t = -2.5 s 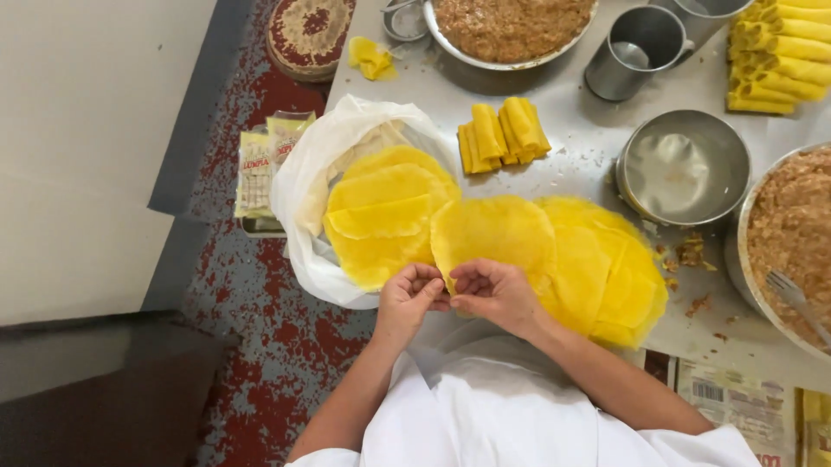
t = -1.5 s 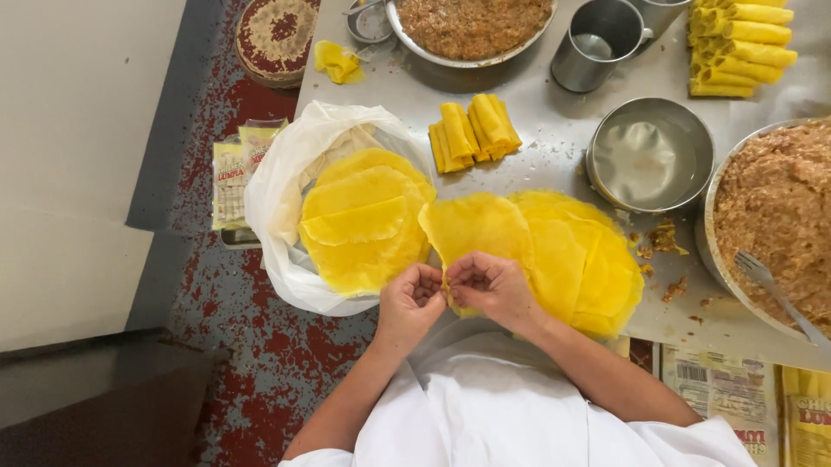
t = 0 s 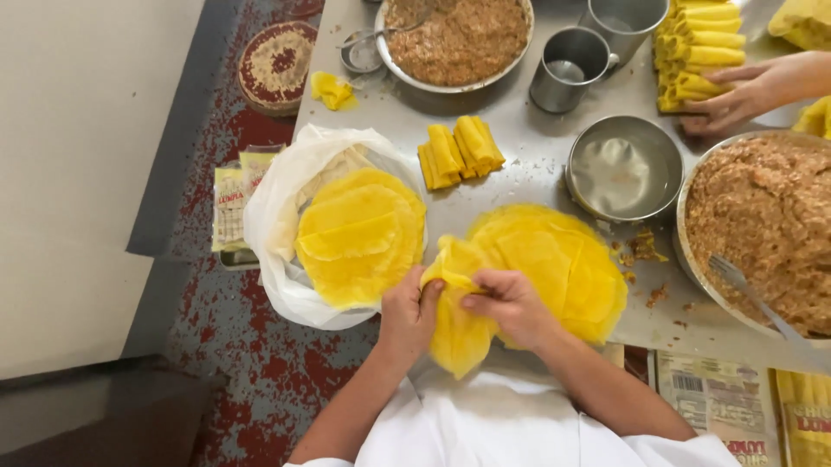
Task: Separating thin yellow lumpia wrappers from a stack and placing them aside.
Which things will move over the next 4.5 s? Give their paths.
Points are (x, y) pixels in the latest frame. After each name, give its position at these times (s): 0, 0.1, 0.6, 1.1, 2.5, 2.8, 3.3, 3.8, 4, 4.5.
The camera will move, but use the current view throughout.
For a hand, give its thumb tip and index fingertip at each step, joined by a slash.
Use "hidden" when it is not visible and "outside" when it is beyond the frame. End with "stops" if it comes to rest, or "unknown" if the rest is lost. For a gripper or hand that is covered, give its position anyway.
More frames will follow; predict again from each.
thin bunch of yellow lumpia wrappers: (457, 305) (445, 297) (420, 272) (420, 269) (428, 272) stops
yellow lumpia wrapper: hidden (497, 292) (599, 287) (571, 288) (554, 285) stops
left hand: (434, 278)/(437, 288) (423, 264)/(420, 273) (369, 255)/(370, 279) (369, 296)/(368, 299) (376, 285)/(373, 281) (380, 299)/(377, 288) (379, 304)/(380, 302) (380, 305)/(382, 305) (384, 308)/(386, 307) (377, 307)/(381, 307)
right hand: (464, 303)/(466, 303) (506, 300)/(507, 292) (603, 292)/(599, 266) (621, 267)/(617, 240) (386, 294)/(386, 283) (391, 295)/(392, 280) (386, 310)/(391, 297) (392, 309)/(395, 296) (394, 310)/(397, 301) (399, 302)/(403, 298)

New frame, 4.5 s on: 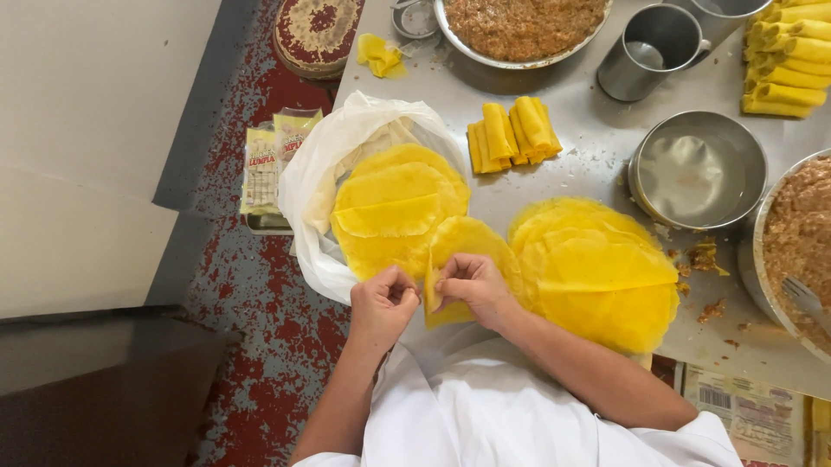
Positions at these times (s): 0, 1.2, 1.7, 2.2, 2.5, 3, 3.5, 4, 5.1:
thin bunch of yellow lumpia wrappers: (470, 257) (463, 276) (469, 266) (462, 275) (466, 260) (480, 213) (504, 249) (501, 262) (462, 247)
yellow lumpia wrapper: hidden hidden hidden hidden hidden hidden hidden (567, 274) (583, 286)
left hand: (410, 291)/(415, 292) (407, 285)/(409, 273) (426, 283)/(436, 269) (451, 272)/(446, 243) (465, 250)/(467, 248) (464, 197)/(476, 193) (515, 255)/(493, 253) (473, 210)/(461, 227) (410, 273)/(410, 273)
right hand: (432, 288)/(436, 284) (459, 274)/(450, 258) (442, 282)/(445, 263) (462, 267)/(448, 262) (466, 255)/(467, 237) (538, 200)/(528, 191) (507, 229)/(504, 232) (591, 264)/(581, 249) (607, 243)/(607, 231)

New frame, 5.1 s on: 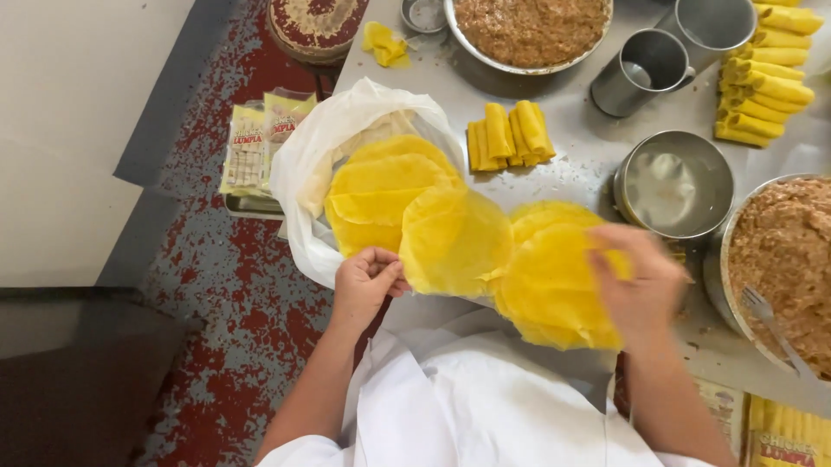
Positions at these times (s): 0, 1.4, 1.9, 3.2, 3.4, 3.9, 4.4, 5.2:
thin bunch of yellow lumpia wrappers: (453, 241) (460, 227) (462, 227) (466, 229) (464, 233) (457, 252) (457, 271) (457, 270)
left hand: (401, 263)/(400, 263) (433, 276)/(426, 275) (435, 276)/(433, 273) (440, 277)/(432, 271) (431, 269)/(433, 267) (426, 258)/(426, 253) (426, 256)/(439, 253) (432, 244)/(435, 246)
right hand: (592, 245)/(593, 234) (434, 273)/(433, 264) (427, 290)/(431, 266) (443, 275)/(440, 270) (454, 275)/(449, 270) (462, 250)/(456, 242) (475, 239)/(466, 231) (487, 241)/(480, 239)

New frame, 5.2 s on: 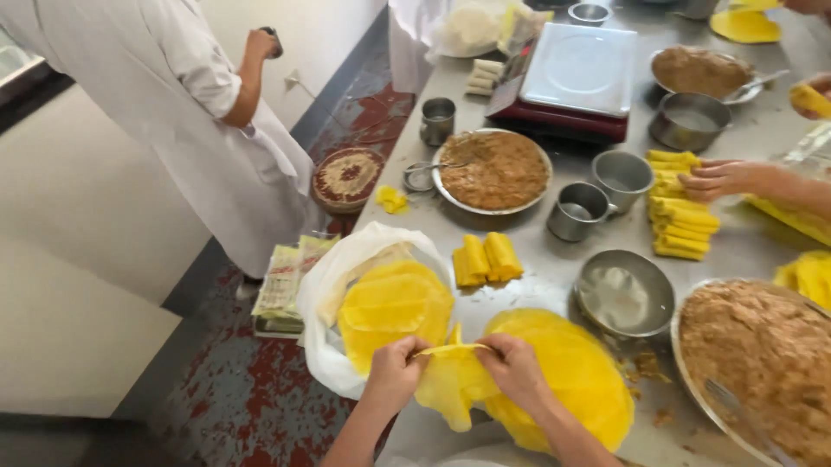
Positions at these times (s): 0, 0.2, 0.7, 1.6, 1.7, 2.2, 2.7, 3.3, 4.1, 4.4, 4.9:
thin bunch of yellow lumpia wrappers: (453, 379) (459, 388) (471, 371) (469, 373) (460, 375) (450, 313) (400, 304) hidden hidden hidden hidden
yellow lumpia wrapper: hidden hidden hidden hidden (513, 372) (561, 391) stops
small stack of yellow lumpia wrappers: (395, 309) (395, 309) (395, 309) (395, 309) (395, 309) (395, 309) (395, 309) (402, 323) (444, 351) (461, 342) (468, 370)
left hand: (429, 353)/(432, 356) (453, 362)/(454, 350) (443, 352)/(437, 350) (453, 342)/(453, 347) (446, 338)/(448, 344) (452, 301)/(454, 315) (424, 333)/(434, 321) (387, 339)/(380, 301) (430, 336)/(425, 330) (443, 319)/(445, 326) (471, 360)/(464, 336)
right hand: (479, 352)/(473, 351) (475, 359)/(470, 358) (499, 339)/(496, 335) (496, 355)/(492, 357) (522, 353)/(518, 356) (581, 361)/(569, 342) (492, 335)/(485, 329) (427, 298)/(424, 294) (453, 328)/(452, 336) (486, 346)/(487, 342) (458, 344)/(464, 326)

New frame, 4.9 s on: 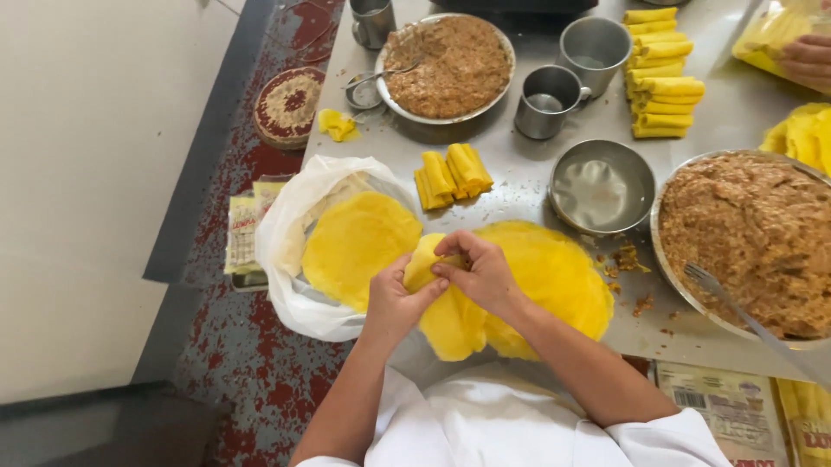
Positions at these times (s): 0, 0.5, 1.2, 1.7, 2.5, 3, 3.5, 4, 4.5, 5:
small stack of yellow lumpia wrappers: (444, 296) (437, 275) (410, 270) (406, 272) (390, 268) (412, 307) (416, 293) (392, 271) (393, 274) (382, 263)
yellow lumpia wrapper: hidden hidden (530, 272) (504, 270) (504, 270) (504, 270) (504, 270) hidden hidden hidden
yellow lumpia wrapper: hidden hidden hidden hidden hidden hidden (523, 306) (574, 290) (512, 282) (512, 282)
left hand: (447, 285)/(437, 261) (415, 284)/(420, 265) (375, 258)/(383, 256) (373, 288)/(376, 291) (362, 282)/(369, 270) (407, 299)/(411, 279) (391, 255)/(391, 258) (355, 239)/(361, 238) (362, 298)/(364, 299) (371, 293)/(376, 291)
right hand: (434, 269)/(438, 250) (464, 228)/(464, 227) (564, 265)/(546, 261) (463, 266)/(458, 257) (435, 276)/(422, 266) (410, 288)/(404, 290) (565, 322)/(550, 297) (621, 306)/(609, 263) (453, 292)/(447, 290) (389, 295)/(385, 293)

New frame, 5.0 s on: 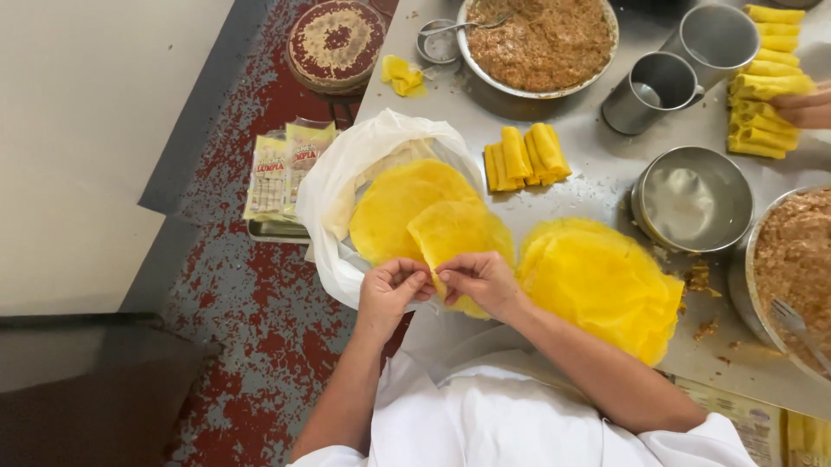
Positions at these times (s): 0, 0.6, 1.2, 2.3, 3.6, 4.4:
small stack of yellow lumpia wrappers: (461, 246) (465, 255) (458, 275) (389, 274) hidden hidden
yellow lumpia wrapper: hidden hidden hidden (687, 345) (603, 296) (603, 296)
round yellow lumpia wrapper layers: (405, 208) (405, 208) (405, 208) (405, 208) (420, 219) (491, 199)
left hand: (425, 272)/(427, 270) (447, 288)/(431, 276) (454, 302)/(432, 281) (327, 239)/(357, 215) (382, 227)/(360, 212) (388, 240)/(376, 212)
right hand: (441, 277)/(437, 273) (448, 282)/(443, 269) (479, 268)/(459, 261) (774, 345)/(762, 327) (411, 246)/(402, 219) (514, 184)/(511, 197)

